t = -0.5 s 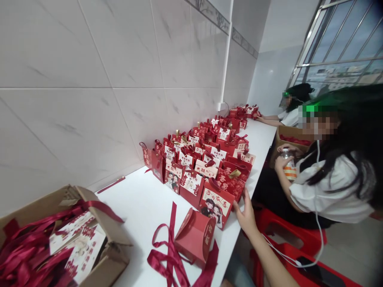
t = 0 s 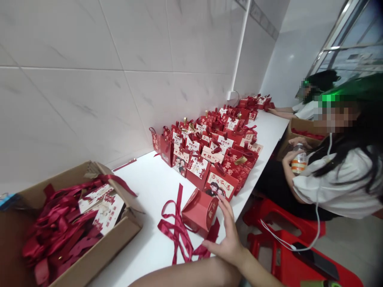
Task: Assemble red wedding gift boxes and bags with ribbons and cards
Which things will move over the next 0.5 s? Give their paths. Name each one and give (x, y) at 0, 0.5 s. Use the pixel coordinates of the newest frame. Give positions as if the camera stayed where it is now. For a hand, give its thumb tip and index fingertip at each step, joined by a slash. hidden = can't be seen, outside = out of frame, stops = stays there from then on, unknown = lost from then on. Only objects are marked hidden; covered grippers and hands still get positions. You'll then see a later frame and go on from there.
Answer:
right hand: (206, 237)/(220, 204) (202, 230)/(220, 198)

